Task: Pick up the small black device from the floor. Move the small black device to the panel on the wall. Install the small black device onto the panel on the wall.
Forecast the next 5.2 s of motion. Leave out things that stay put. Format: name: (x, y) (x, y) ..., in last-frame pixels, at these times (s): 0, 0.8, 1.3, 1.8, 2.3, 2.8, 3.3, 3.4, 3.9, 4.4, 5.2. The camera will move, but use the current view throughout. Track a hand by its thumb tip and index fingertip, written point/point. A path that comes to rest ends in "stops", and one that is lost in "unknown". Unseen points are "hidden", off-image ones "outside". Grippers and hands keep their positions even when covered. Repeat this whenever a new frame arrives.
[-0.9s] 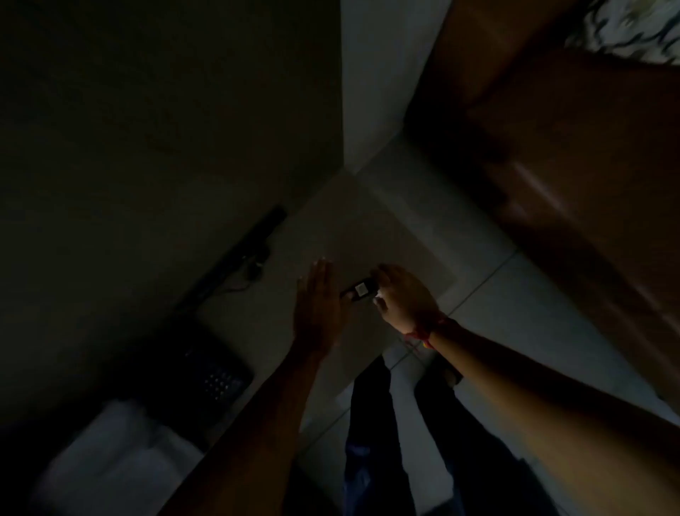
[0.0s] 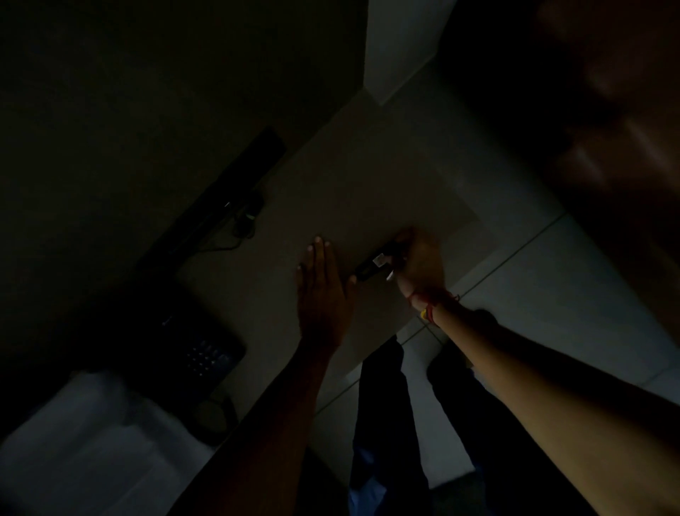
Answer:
black key fob with QR sticker and key: (380, 261) (536, 157) hidden hidden hidden hidden hidden hidden hidden hidden hidden
left hand: (350, 277)/(322, 247) (457, 180)/(416, 110) unknown
right hand: (394, 257)/(400, 242) (595, 146)/(599, 135) unknown

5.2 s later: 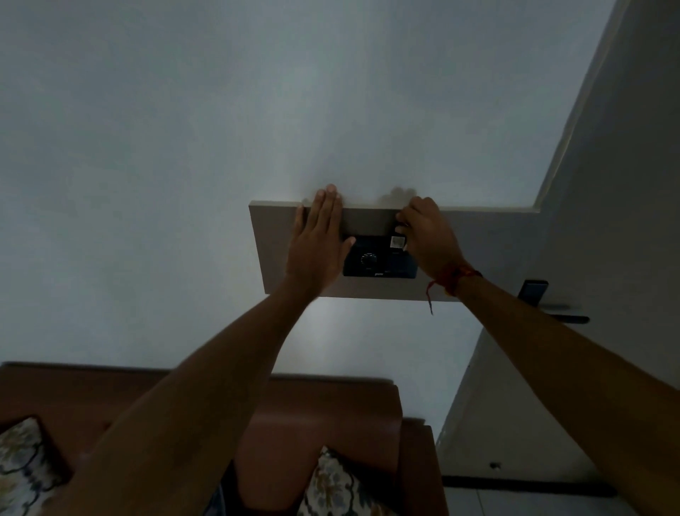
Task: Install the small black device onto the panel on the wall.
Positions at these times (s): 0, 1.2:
right hand: (407, 226)/(403, 225) (407, 248)/(399, 235)

